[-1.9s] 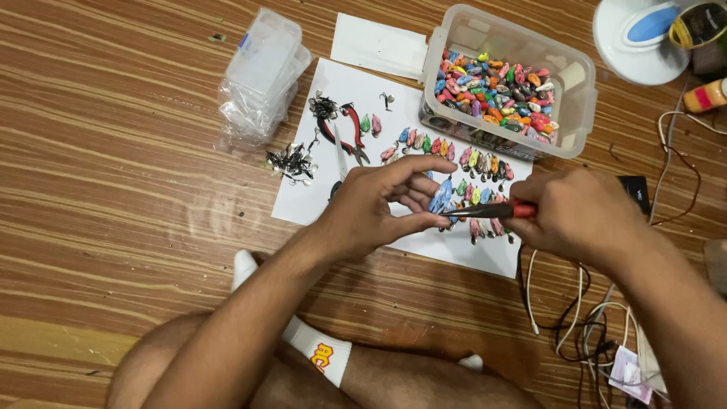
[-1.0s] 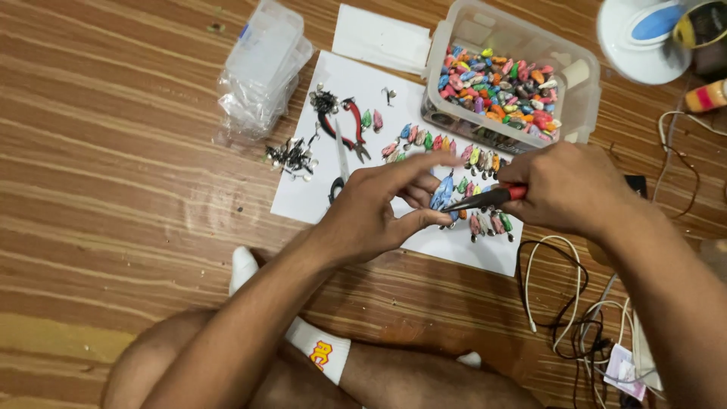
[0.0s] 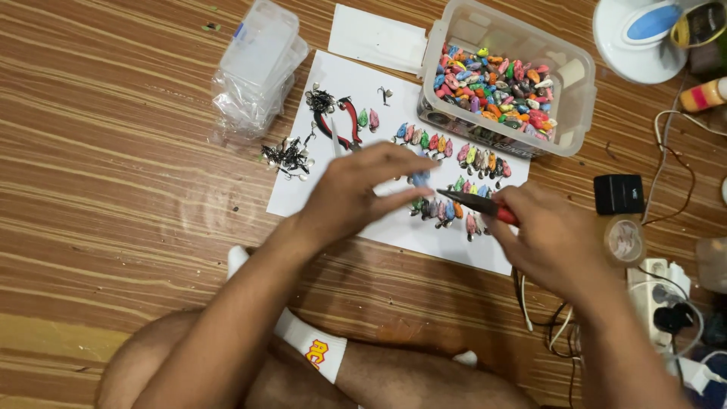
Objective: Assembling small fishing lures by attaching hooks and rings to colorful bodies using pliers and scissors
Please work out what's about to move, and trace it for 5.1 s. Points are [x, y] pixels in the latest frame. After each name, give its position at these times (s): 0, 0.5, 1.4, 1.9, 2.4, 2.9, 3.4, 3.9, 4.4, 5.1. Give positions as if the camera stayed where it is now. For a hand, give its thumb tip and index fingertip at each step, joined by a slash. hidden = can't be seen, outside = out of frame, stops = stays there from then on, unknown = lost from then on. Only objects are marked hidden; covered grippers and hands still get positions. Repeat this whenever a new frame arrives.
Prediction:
blue fishing lure: [419, 180] [432, 176] [437, 187] [431, 187] [434, 191] [432, 192] [434, 192] [432, 192] [435, 191] [429, 188]
red-handled needle-nose pliers: [488, 207] [383, 216] [418, 198] stops
left hand: [424, 196]/[434, 167] [423, 180]/[438, 150] [435, 194]/[439, 173] [435, 196]/[438, 177] [425, 198]/[430, 176] [427, 196]/[430, 175] [429, 199]/[431, 176] [432, 205]/[434, 178] [436, 203]/[440, 177] [425, 191]/[425, 170]
right hand: [495, 221]/[503, 212] [374, 217]/[390, 201] [446, 205]/[454, 188] [430, 205]/[441, 191] [430, 211]/[450, 181] [425, 215]/[438, 190] [444, 206]/[450, 190] [442, 207]/[446, 193] [446, 205]/[452, 192] [431, 207]/[448, 188]

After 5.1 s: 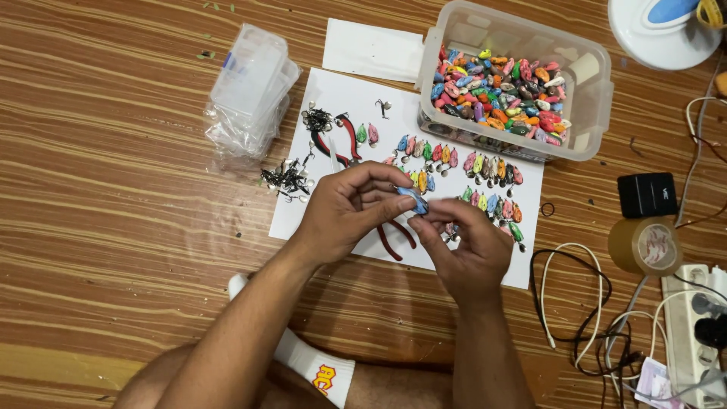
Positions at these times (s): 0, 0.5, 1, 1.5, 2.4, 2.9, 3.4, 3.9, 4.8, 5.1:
blue fishing lure: [412, 200] [411, 198] [401, 182] [399, 187] [393, 214] [401, 231] [412, 257] [403, 258] [400, 230] [402, 231]
red-handled needle-nose pliers: [382, 226] [382, 226] [382, 226] [372, 209] [442, 247] [440, 255] [432, 266] [444, 265] [444, 250] [444, 251]
left hand: [407, 205]/[406, 181] [405, 201]/[407, 175] [393, 180]/[399, 155] [410, 209]/[406, 163] [392, 235]/[400, 195] [395, 255]/[408, 214] [403, 285]/[420, 222] [399, 281]/[416, 244] [401, 251]/[406, 194] [400, 253]/[408, 197]
right hand: [417, 220]/[431, 200] [408, 221]/[419, 195] [403, 211]/[414, 193] [374, 230]/[387, 217] [445, 248]/[436, 231] [442, 253]/[427, 246] [419, 270]/[425, 278] [429, 266]/[429, 267] [447, 255]/[447, 262] [447, 262]/[457, 273]

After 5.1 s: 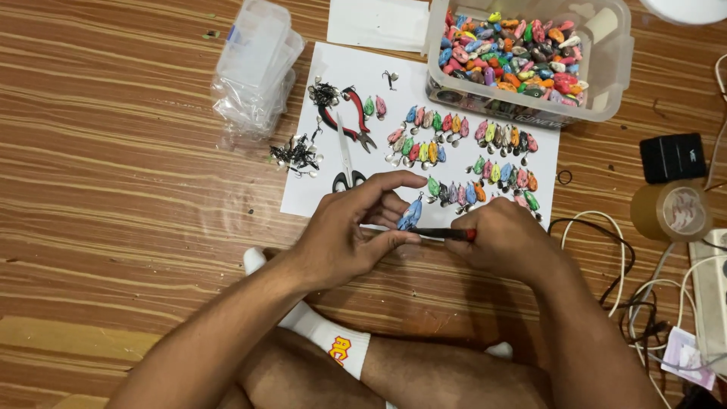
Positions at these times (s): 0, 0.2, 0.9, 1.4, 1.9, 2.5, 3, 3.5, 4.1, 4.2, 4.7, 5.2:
blue fishing lure: [411, 214] [412, 214] [395, 218] [401, 211] [400, 192] [397, 195] [389, 192] [393, 193] [391, 190] [390, 190] [391, 187] [395, 175]
red-handled needle-nose pliers: [457, 234] [457, 232] [426, 209] [408, 206] [387, 202] stops
left hand: [409, 237]/[416, 179] [410, 236]/[420, 177] [403, 248]/[409, 195] [394, 218]/[403, 190] [395, 207]/[394, 179] [398, 206]/[392, 181] [390, 200]/[387, 177] [391, 203]/[390, 178] [385, 198]/[387, 175] [386, 199]/[384, 174] [387, 194]/[388, 170] [386, 185]/[388, 152]
right hand: [461, 246]/[472, 258] [462, 246]/[476, 260] [425, 229]/[429, 211] [384, 210]/[397, 203] [417, 207]/[419, 176] [418, 203]/[416, 175] [410, 218]/[403, 194] [418, 215]/[413, 185] [408, 218]/[406, 184] [416, 217]/[412, 185] [401, 219]/[403, 177] [397, 187]/[400, 165]

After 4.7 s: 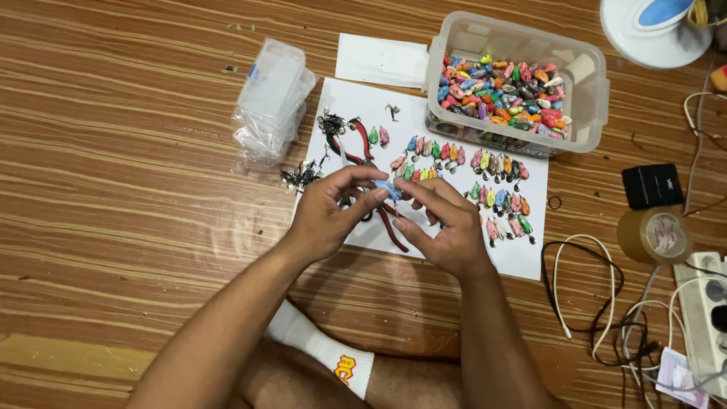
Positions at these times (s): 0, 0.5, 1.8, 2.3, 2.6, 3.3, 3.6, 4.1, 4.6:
blue fishing lure: [387, 190] [390, 183] [398, 130] [397, 142] stops
left hand: [384, 196]/[384, 176] [383, 191]/[384, 163] [351, 165]/[350, 148] [354, 168]/[353, 148] [354, 172]/[354, 153] [431, 210]/[419, 168] [447, 231]/[450, 213] [444, 231]/[446, 229] [444, 231]/[446, 228]
right hand: [397, 219]/[398, 181] [392, 194]/[394, 175] [400, 137]/[405, 138] [427, 174]/[428, 170] [470, 233]/[467, 219] [529, 206]/[549, 169] [426, 240]/[459, 183] [420, 248]/[447, 185] [421, 247]/[449, 185]

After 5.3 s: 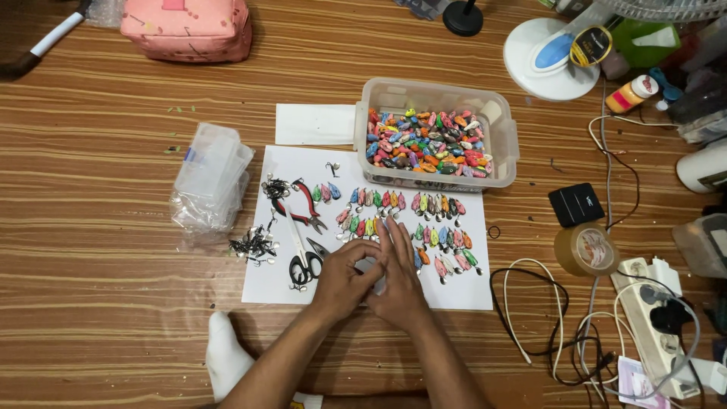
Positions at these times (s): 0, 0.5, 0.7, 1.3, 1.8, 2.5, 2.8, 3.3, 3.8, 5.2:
left hand: [385, 265]/[385, 261] [382, 262]/[383, 262] [377, 260]/[382, 262] [353, 239]/[363, 242] [361, 205]/[368, 193] [388, 218]/[389, 174] [388, 228]/[387, 185] [387, 231]/[386, 188] [387, 230]/[388, 185] [391, 228]/[387, 185]
right hand: [361, 285]/[380, 222] [363, 282]/[378, 221] [366, 286]/[377, 221] [424, 250]/[428, 190] [426, 233]/[437, 182] [436, 218]/[454, 181] [448, 213]/[453, 189] [476, 207]/[479, 193] [456, 191]/[460, 177] [439, 188]/[443, 173]

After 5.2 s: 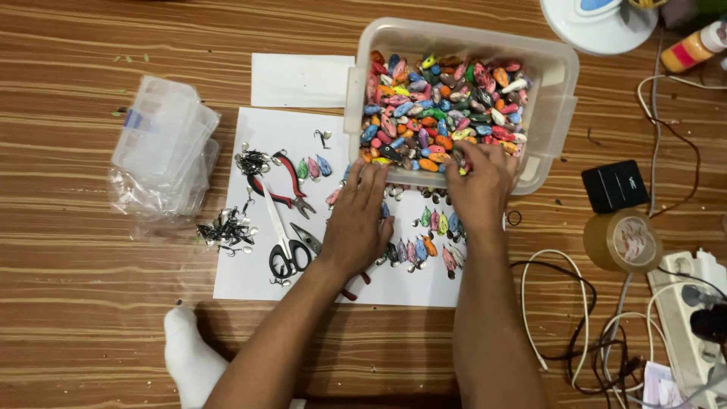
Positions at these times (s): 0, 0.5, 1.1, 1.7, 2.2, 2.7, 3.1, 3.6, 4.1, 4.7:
grayish-pink lure body: hidden [413, 149] [412, 141] [367, 168] [316, 153] [339, 155] [322, 177] hidden hidden hidden
left hand: [391, 217]/[388, 167] [389, 219]/[385, 165] [388, 216]/[386, 165] [380, 165]/[379, 161] [326, 159]/[314, 139] [345, 158]/[345, 138] [337, 195]/[335, 179] [315, 229]/[320, 222] [382, 152]/[388, 136] [361, 117]/[365, 99]
right hand: [450, 166]/[457, 148] [414, 160]/[411, 143] [415, 154]/[422, 142] [403, 181]/[404, 161] [398, 169]/[387, 162] [404, 164]/[405, 149] [414, 170]/[414, 150] [413, 176]/[411, 158] [402, 173]/[403, 158] [414, 170]/[419, 150]

